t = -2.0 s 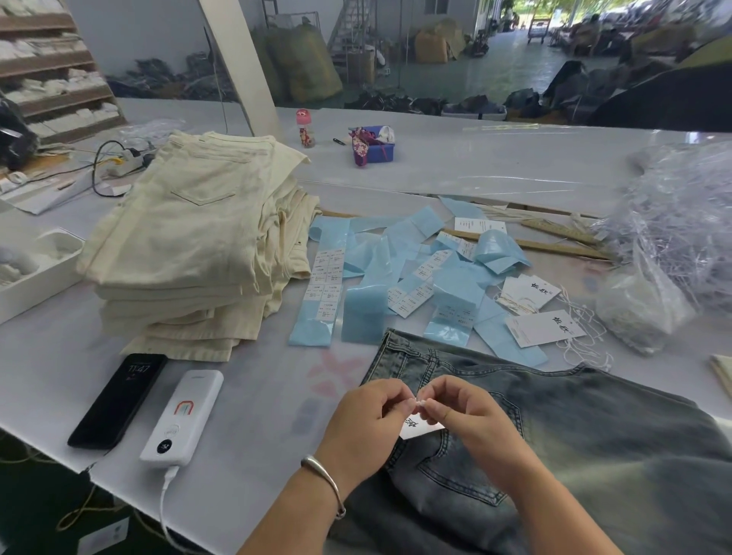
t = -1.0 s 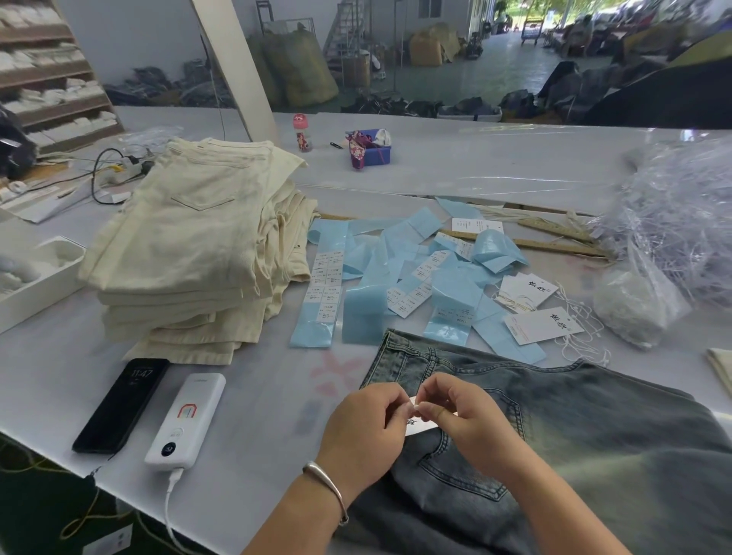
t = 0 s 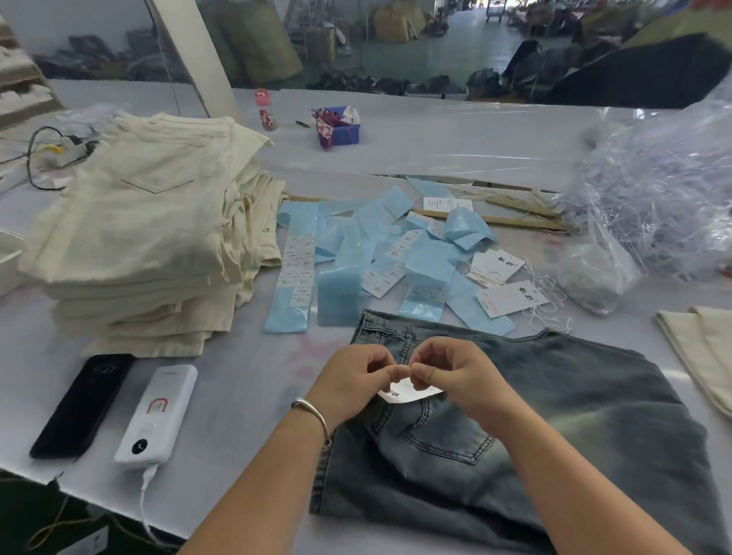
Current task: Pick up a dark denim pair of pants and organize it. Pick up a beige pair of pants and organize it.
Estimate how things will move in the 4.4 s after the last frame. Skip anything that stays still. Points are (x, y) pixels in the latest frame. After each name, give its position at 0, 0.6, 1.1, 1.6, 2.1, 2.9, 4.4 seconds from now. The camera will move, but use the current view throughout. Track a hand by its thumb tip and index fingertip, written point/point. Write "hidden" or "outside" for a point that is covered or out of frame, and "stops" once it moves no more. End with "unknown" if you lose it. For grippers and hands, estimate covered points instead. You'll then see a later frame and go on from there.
dark denim pants: (526, 433) (526, 433) (502, 437) (589, 460) outside outside hidden
white hang tag: (408, 390) (397, 395) (397, 395) (509, 460) hidden hidden hidden
beige pants: (143, 200) (143, 200) hidden hidden hidden hidden (113, 173)
left hand: (412, 367)/(395, 379) (466, 386)/(454, 341) (497, 395)/(482, 381) (625, 361)/(621, 371) outside outside (125, 236)/(137, 212)
right hand: (411, 369)/(411, 371) (496, 428)/(494, 432) (502, 489)/(526, 485) (676, 508)/(601, 480) outside outside (211, 212)/(215, 247)

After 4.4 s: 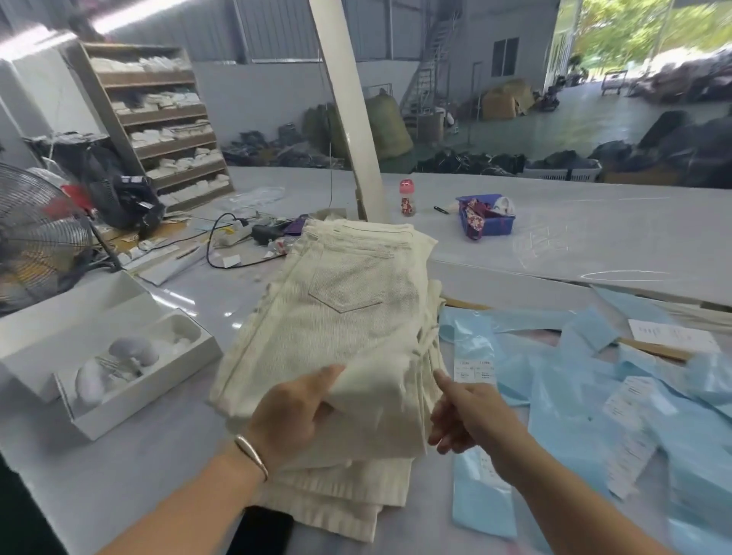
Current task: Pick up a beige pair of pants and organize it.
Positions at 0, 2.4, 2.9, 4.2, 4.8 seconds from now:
beige pants: (337, 320) hidden outside outside hidden
left hand: (337, 397)/(348, 362) outside outside outside outside

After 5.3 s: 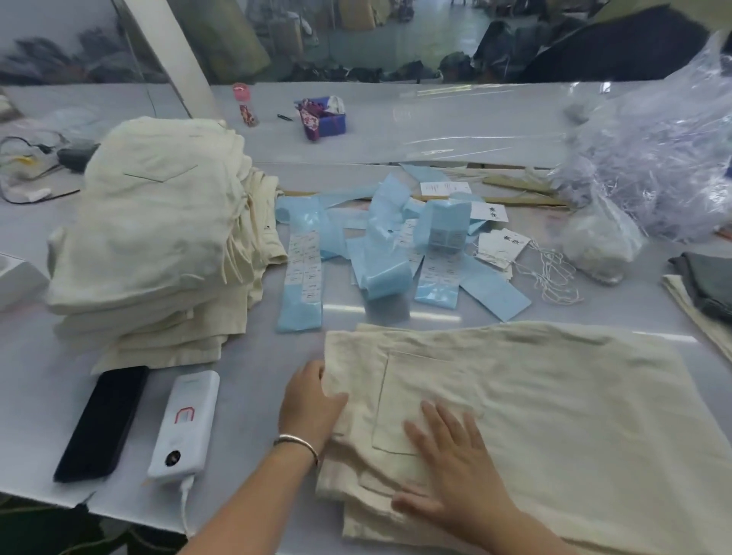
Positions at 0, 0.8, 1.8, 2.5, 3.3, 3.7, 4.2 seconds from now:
beige pants: (526, 435) (514, 429) (519, 425) (512, 426) (514, 396) stops
left hand: (344, 392)/(332, 385) (388, 393)/(404, 399) (410, 372)/(400, 379) (399, 345)/(399, 352) (409, 311)/(411, 311) (454, 293)/(426, 267) (434, 289)/(438, 280)
right hand: (394, 501)/(412, 450) (400, 368)/(402, 374) (399, 364)/(406, 381) (402, 370)/(400, 372) (473, 321)/(473, 321) (470, 329)/(466, 326) (469, 325)/(467, 319)

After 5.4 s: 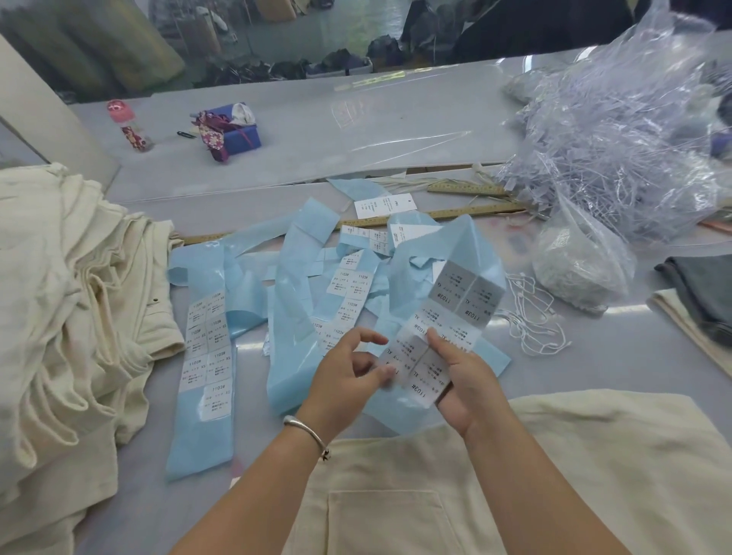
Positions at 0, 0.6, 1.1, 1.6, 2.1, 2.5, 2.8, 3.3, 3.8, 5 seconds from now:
blue label backing strip: (440, 332) (425, 339) (419, 331) (401, 321) (414, 355) (409, 349) (411, 353) (324, 340) stops
small white size sticker: hidden hidden hidden hidden (395, 315) (394, 313) (393, 312) (438, 311) (413, 324) (382, 202)
left hand: (393, 368)/(386, 346) (384, 363)/(378, 337) (396, 357)/(400, 350) (369, 278)/(374, 262) (389, 282)/(408, 288) (389, 282)/(406, 294) (371, 275)/(385, 288) (332, 275)/(307, 317) (407, 320)/(402, 324) (393, 242)/(384, 206)
right hand: (423, 331)/(416, 328) (429, 339)/(413, 333) (412, 341)/(411, 327) (425, 314)/(426, 329) (404, 302)/(406, 286) (405, 296)/(410, 289) (407, 310)/(412, 309) (457, 300)/(464, 295) (457, 295)/(456, 291) (440, 241)/(451, 238)

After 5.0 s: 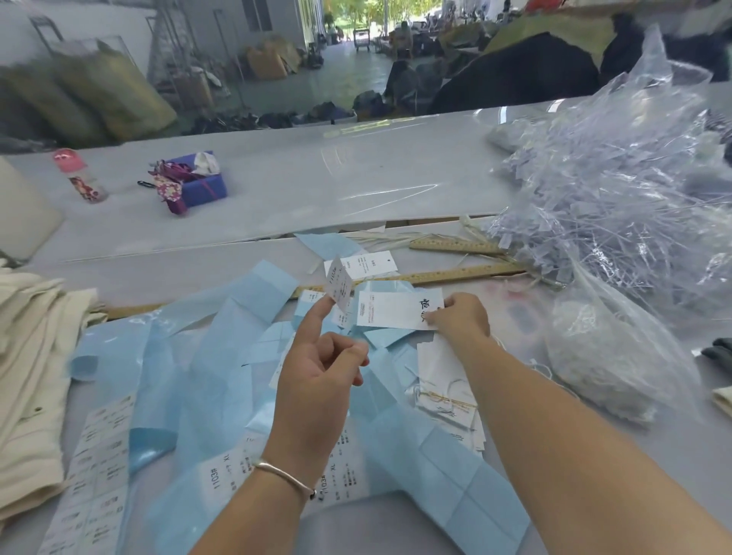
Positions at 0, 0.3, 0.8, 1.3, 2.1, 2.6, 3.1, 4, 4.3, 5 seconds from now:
small white size sticker: (339, 286) (306, 278) (228, 545) hidden hidden hidden hidden hidden hidden hidden
white hang tag with black calligraphy: (400, 309) (424, 309) hidden hidden hidden hidden hidden hidden hidden hidden
left hand: (356, 342)/(339, 295) (336, 356)/(304, 282) outside unknown
right hand: (426, 314)/(439, 312) (462, 290)/(470, 286) outside unknown

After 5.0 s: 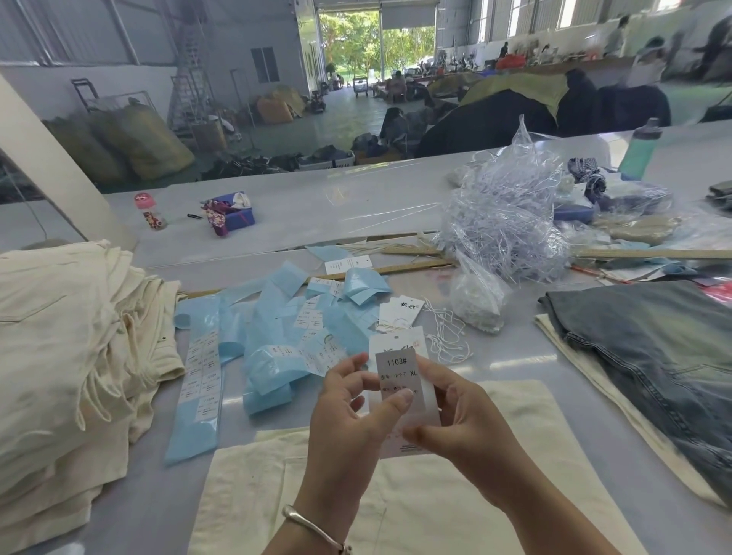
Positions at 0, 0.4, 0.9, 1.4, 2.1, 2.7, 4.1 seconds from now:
small white size sticker: (399, 380) (401, 384) (412, 384) (428, 405) (400, 408) (387, 375) (375, 425)
white hang tag with black calligraphy: (403, 395) (402, 391) (411, 394) (426, 413) (402, 416) (388, 378) (374, 427)
white tag string: hidden hidden hidden hidden hidden (430, 331) (393, 360)
left hand: (415, 393)/(401, 381) (413, 400)/(398, 392) (423, 399)/(349, 326) (422, 420)/(376, 345) (403, 368)/(415, 394) (383, 368)/(389, 368) (362, 370)/(372, 358)
right hand: (411, 436)/(394, 356) (406, 435)/(401, 352) (411, 438)/(408, 352) (420, 406)/(418, 358) (411, 384)/(400, 374) (428, 334)/(429, 329) (394, 364)/(400, 369)

